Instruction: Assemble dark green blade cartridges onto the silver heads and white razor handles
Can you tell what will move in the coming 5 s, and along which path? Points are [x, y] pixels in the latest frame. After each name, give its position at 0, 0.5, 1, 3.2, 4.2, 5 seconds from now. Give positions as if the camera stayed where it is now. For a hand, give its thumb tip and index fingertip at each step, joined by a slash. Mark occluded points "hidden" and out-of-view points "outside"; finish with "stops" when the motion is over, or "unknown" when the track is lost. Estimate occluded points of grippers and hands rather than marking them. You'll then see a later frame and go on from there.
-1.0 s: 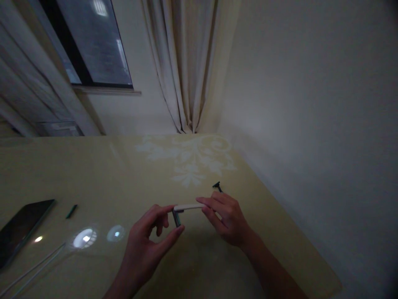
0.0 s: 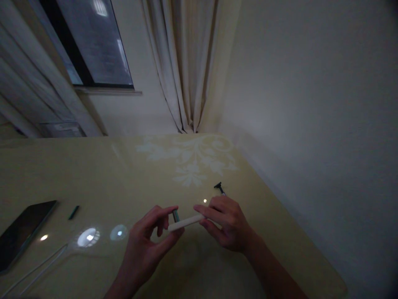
white toothbrush with dark bristles: [195, 218] [196, 216] [201, 209] [219, 154] [208, 231] [208, 252]
dark green blade cartridge: [177, 219] [178, 220] [180, 221] hidden [189, 233] [188, 243]
left hand: [177, 225]/[177, 209] [181, 225]/[179, 209] [181, 226]/[180, 211] [184, 215]/[178, 227] [188, 250]/[187, 215] [186, 259]/[184, 229]
right hand: [204, 219]/[197, 207] [204, 217]/[197, 204] [203, 213]/[198, 201] [216, 159]/[218, 156] [185, 256]/[188, 221] [188, 273]/[188, 228]

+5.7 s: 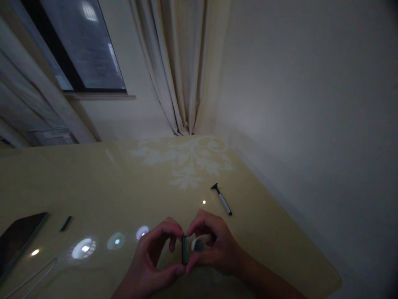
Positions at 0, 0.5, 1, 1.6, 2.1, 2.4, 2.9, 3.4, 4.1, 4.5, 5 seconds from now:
white toothbrush with dark bristles: [202, 241] [201, 230] [199, 225] [195, 217] [192, 224] [192, 224] [198, 217] [193, 215] [195, 214] [192, 219] [191, 218]
dark green blade cartridge: [185, 250] [184, 244] [181, 242] [173, 232] [173, 229] [173, 229] [171, 231] [172, 227] [170, 222] [170, 220] [168, 218]
left hand: [184, 268]/[181, 240] [183, 256]/[179, 233] [184, 254]/[180, 230] [175, 236]/[171, 219] [176, 235]/[171, 219] [176, 236]/[171, 220] [175, 238]/[170, 222] [175, 232]/[169, 218] [172, 228]/[167, 213] [171, 227]/[165, 212] [170, 225]/[164, 210]
right hand: [183, 278]/[189, 237] [185, 241]/[190, 245] [191, 232]/[186, 240] [199, 219]/[193, 209] [197, 225]/[190, 211] [197, 226]/[189, 215] [199, 217]/[190, 224] [199, 218]/[191, 204] [198, 220]/[190, 206] [197, 222]/[190, 209] [194, 223]/[188, 210]

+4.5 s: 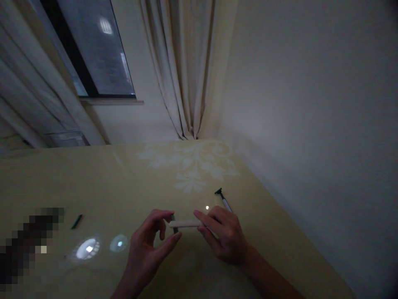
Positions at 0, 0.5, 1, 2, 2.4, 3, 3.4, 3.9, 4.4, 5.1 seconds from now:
white toothbrush with dark bristles: [197, 223] [195, 223] [199, 218] [196, 217] [205, 201] [202, 212] [200, 219] [201, 216] [201, 212] [203, 213]
dark green blade cartridge: [175, 224] [173, 222] [175, 222] [179, 220] [184, 206] [181, 213] [179, 216] [177, 215] [180, 217] [181, 216]
left hand: [176, 231]/[170, 216] [174, 229]/[169, 214] [177, 228]/[171, 214] [181, 226]/[176, 212] [186, 212]/[182, 199] [184, 219]/[180, 205] [181, 221]/[178, 207] stops
right hand: [201, 228]/[195, 213] [198, 228]/[192, 214] [200, 225]/[195, 211] [200, 221]/[195, 209] [207, 206]/[201, 197] [204, 217]/[198, 207] stops

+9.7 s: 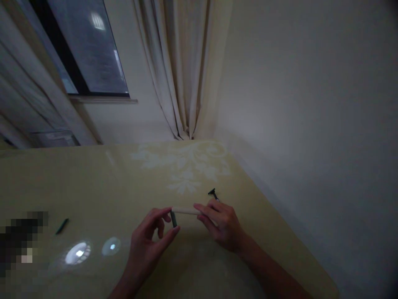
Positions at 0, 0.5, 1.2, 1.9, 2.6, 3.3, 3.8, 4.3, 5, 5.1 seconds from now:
white toothbrush with dark bristles: [197, 213] [194, 215] [191, 220] [195, 213] [194, 216] [194, 219] [193, 218] [197, 212] [192, 222] [196, 216]

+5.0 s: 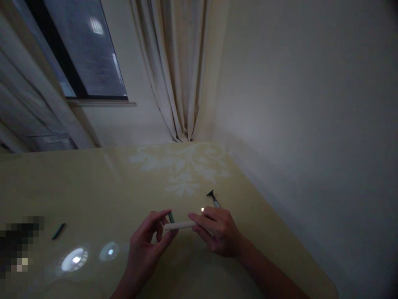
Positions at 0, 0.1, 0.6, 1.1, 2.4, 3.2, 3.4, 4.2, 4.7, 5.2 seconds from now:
white toothbrush with dark bristles: [190, 224] [195, 218] [192, 221] [194, 217] [193, 218] [190, 224] [193, 218] [194, 216] [194, 215] [192, 219]

